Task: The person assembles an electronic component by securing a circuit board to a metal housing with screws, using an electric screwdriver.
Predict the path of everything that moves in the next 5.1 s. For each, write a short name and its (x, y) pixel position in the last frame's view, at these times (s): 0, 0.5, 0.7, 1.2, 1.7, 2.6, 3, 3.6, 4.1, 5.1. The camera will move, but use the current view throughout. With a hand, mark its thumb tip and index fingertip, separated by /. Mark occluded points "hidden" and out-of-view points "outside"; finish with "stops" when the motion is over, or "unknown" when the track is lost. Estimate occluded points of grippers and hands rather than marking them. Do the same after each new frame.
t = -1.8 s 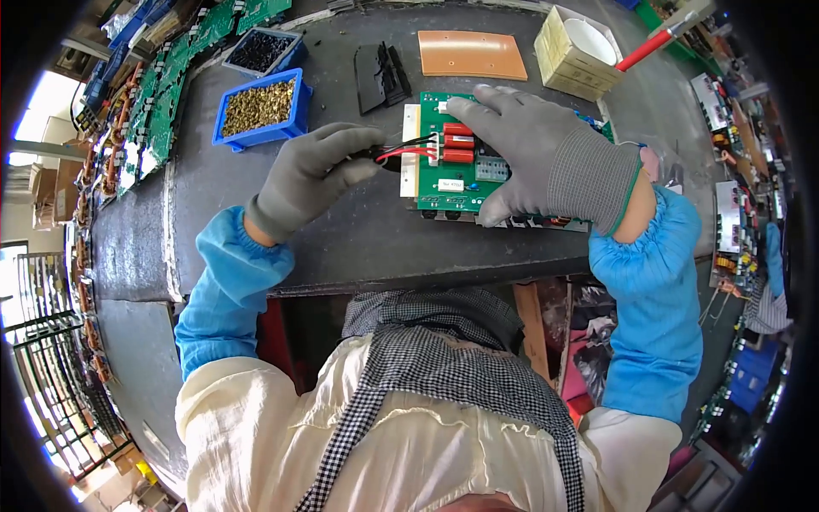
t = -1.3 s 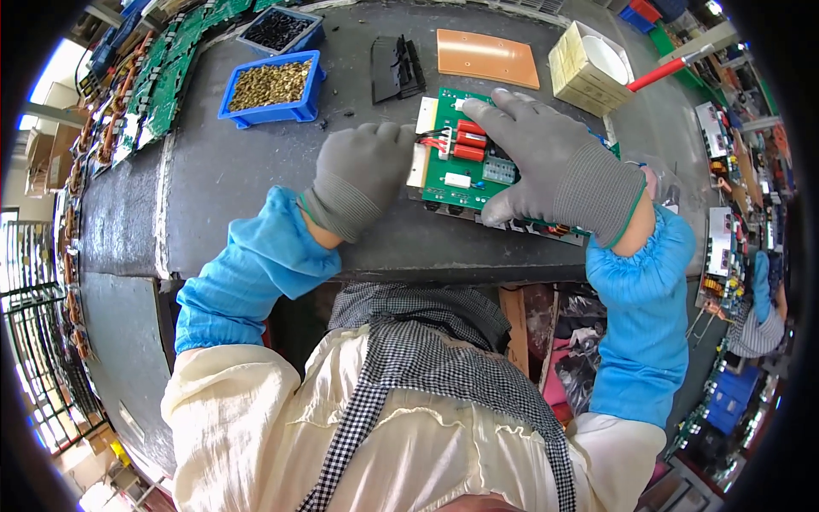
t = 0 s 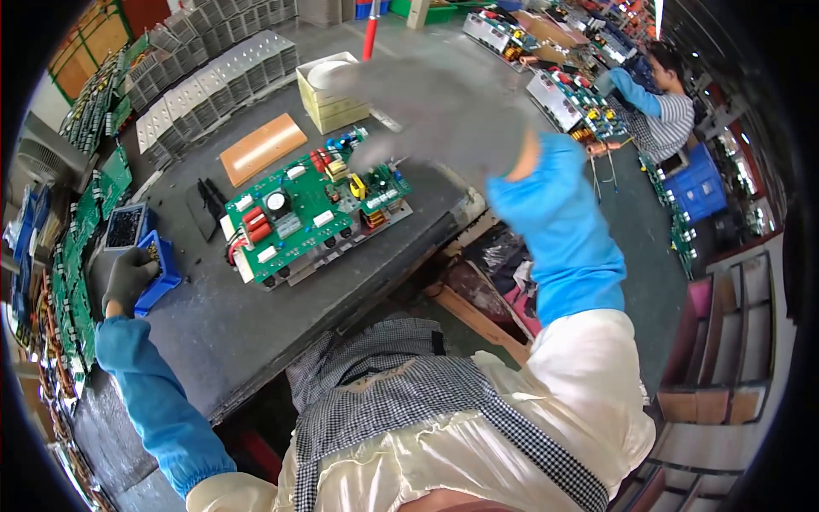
orange and black electric screwdriver: hidden (494, 170) (494, 170) (608, 104) (159, 191) (277, 108) (365, 99) (337, 110) (298, 114) (165, 147)
black plastic cover plate: (201, 211) (201, 211) (201, 211) (201, 211) (201, 211) (201, 197) (209, 193) (211, 276) (222, 266) (223, 267)
left hand: (153, 264)/(150, 261) (134, 258)/(138, 258) (136, 239)/(143, 247) (111, 252)/(118, 239) (177, 234)/(193, 223) (214, 195)/(200, 214) (214, 190)/(202, 204) (207, 236)/(213, 245) (216, 220)/(229, 231) (222, 223)/(236, 232)
right hand: (376, 160)/(344, 91) (491, 145)/(471, 135) (502, 151)/(483, 139) (589, 90)/(575, 62) (171, 140)/(198, 55) (322, 44)/(328, 15) (421, 55)/(398, 8) (391, 58)/(375, 12) (351, 65)/(341, 13) (161, 156)/(165, 126)

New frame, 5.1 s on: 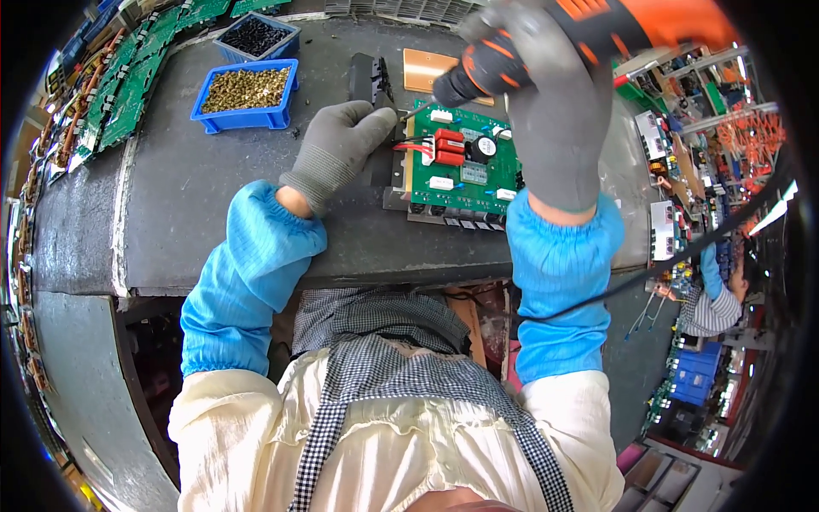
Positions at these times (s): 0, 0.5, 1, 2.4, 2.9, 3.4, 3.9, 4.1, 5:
orange and black electric screwdriver: (563, 38) (404, 20) outside (516, 1) (566, 23) (578, 125) (544, 117) (502, 97) (265, 133)
left hand: (387, 113)/(385, 130) (388, 118)/(384, 134) (321, 99)/(330, 91) (371, 113)/(360, 98) (375, 165)/(338, 55) (400, 206)/(399, 84) (402, 203)/(408, 98) (402, 202)/(408, 99) (401, 204)/(397, 87)
right hand: (519, 26)/outside outside unknown

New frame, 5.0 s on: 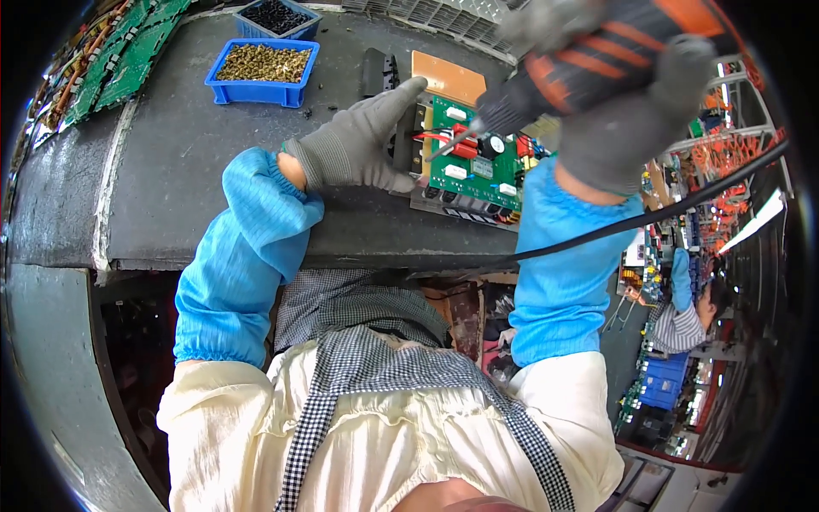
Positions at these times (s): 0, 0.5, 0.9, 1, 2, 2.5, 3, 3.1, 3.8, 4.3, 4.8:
green circuit board on metal housing: (484, 163) (484, 163) (484, 163) (484, 163) (480, 169) (481, 167) (481, 166) (475, 173) (454, 187) stops
orange and black electric screwdriver: (601, 58) (644, 319) (585, 348) (585, 349) (591, 352) stops
black plastic cover plate: (402, 143) (404, 131) (404, 131) (404, 131) (404, 131) (404, 131) (398, 107) (393, 104) (485, 98) (480, 88) hidden
left hand: (406, 190)/(414, 81) (401, 153)/(393, 48) (447, 195)/(481, 103) (441, 197)/(478, 107) (437, 201)/(482, 112) (435, 88)/(417, 27) (395, 175)/(388, 158) (383, 161)/(374, 152) (512, 82)/(477, 41) (502, 127)/(498, 79) (500, 153)/(505, 101)
right hand: (703, 61)/outside (631, 302)/(652, 288) (594, 347)/(596, 335) (598, 347)/(600, 334) (491, 196)/(503, 120) (580, 214)/(571, 205) (524, 193)/(516, 195) (522, 212)/(514, 215) (387, 341)/(386, 258) (379, 348)/(362, 266) (382, 373)/(346, 281)

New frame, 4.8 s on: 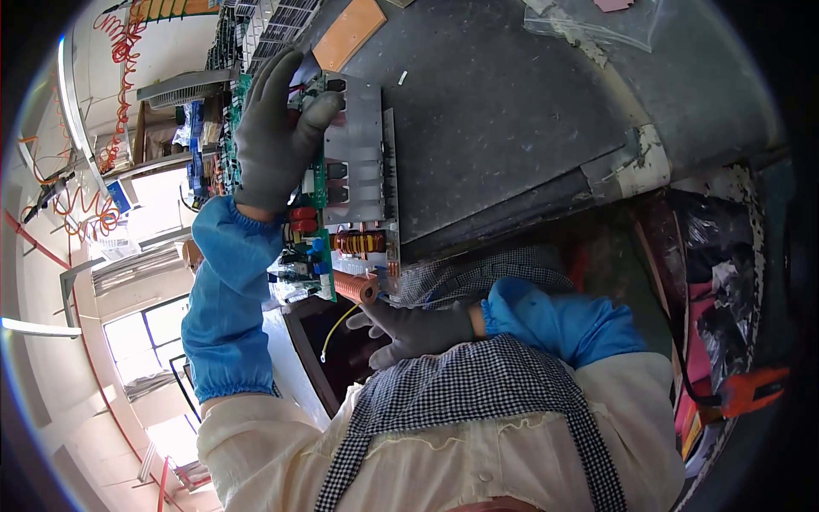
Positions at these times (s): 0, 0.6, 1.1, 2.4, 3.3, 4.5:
green circuit board on metal housing: (330, 192) (332, 200) (328, 210) (320, 213) (319, 221) (316, 225)
left hand: (341, 106)/(298, 56) (334, 94)/(311, 64) (337, 93)/(317, 62) (334, 121)/(329, 79) (341, 134)/(326, 89) (333, 128)/(335, 104)
right hand: (374, 366)/(349, 292) (366, 364)/(350, 278) (350, 359)/(339, 274) (345, 170)/(368, 153) (351, 171)/(367, 150) (338, 291)/(339, 220)

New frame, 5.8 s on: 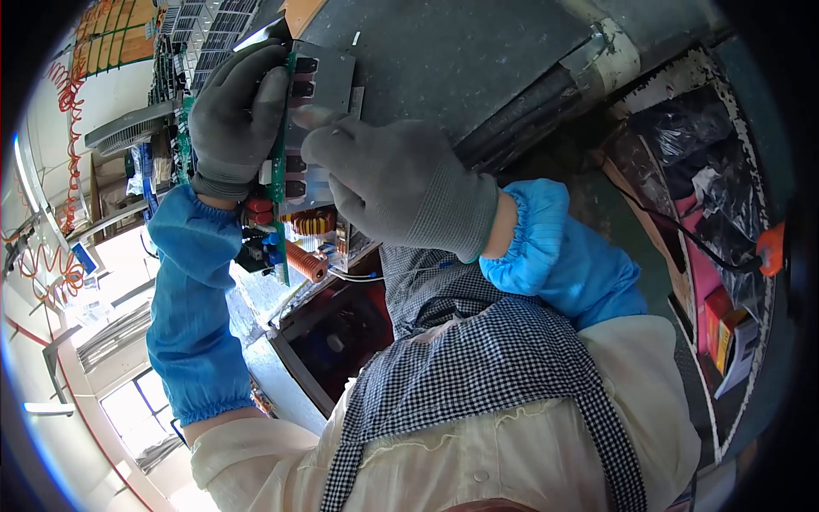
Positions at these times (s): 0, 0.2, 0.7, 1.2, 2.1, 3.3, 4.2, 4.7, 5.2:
green circuit board on metal housing: (292, 170) (289, 171) (292, 170) (290, 168) (267, 176) (272, 169) (285, 168) (286, 167) (283, 174)
black plastic cover plate: (266, 36) (262, 36) (262, 35) (262, 37) (269, 37) (261, 39) (266, 33) (258, 48) (244, 52)
left hand: (278, 74)/(278, 50) (277, 76)/(278, 52) (278, 73)/(276, 49) (267, 78)/(272, 55) (242, 83)/(258, 54) (255, 78)/(266, 54) (259, 71)/(270, 52) (194, 90)/(204, 61) (200, 206)/(217, 183)
right hand: (334, 179)/(321, 153) (320, 186)/(313, 144) (340, 166)/(336, 147) (379, 125)/(384, 102) (316, 195)/(303, 144) (315, 194)/(298, 143) (354, 203)/(330, 169) (368, 322)/(351, 306) (324, 301)/(306, 258)

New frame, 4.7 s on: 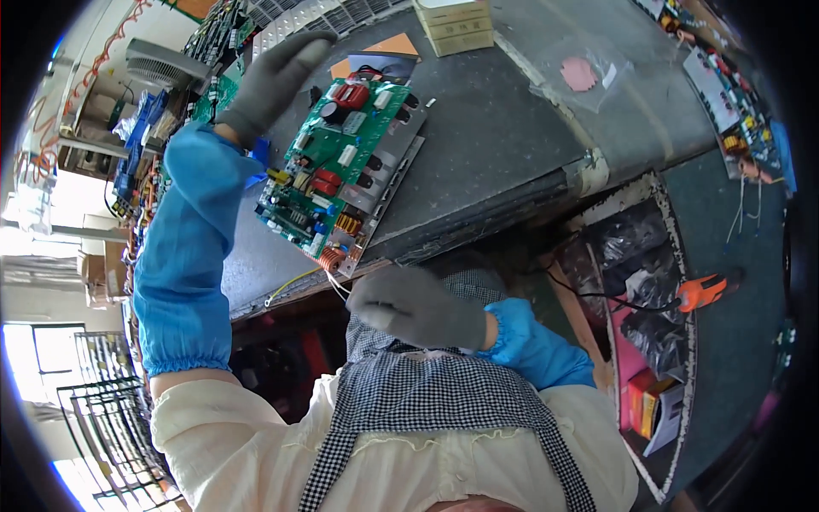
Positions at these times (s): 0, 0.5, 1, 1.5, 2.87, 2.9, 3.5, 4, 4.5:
green circuit board on metal housing: (343, 164) (343, 166) (363, 171) (358, 166) (705, 122) (702, 112) (717, 100) stops
black plastic cover plate: (381, 64) (369, 59) (341, 76) (342, 70) (651, 43) (647, 38) hidden hidden hidden
left hand: (323, 57)/(333, 43) (230, 159)/(249, 151) (285, 114)/(302, 118) (278, 96)/(324, 97) (665, 48)/(659, 63) (666, 50)/(659, 63) (462, 134)/(481, 136) (287, 178)/(276, 156) (240, 178)/(222, 164)
right hand: (370, 317)/(357, 299) (320, 294)/(309, 252) (387, 303)/(365, 264) (388, 292)/(363, 257) (726, 182)/(720, 184) (726, 177)/(719, 180) (737, 170)/(729, 167) (454, 2)/outside (260, 64)/(273, 30)

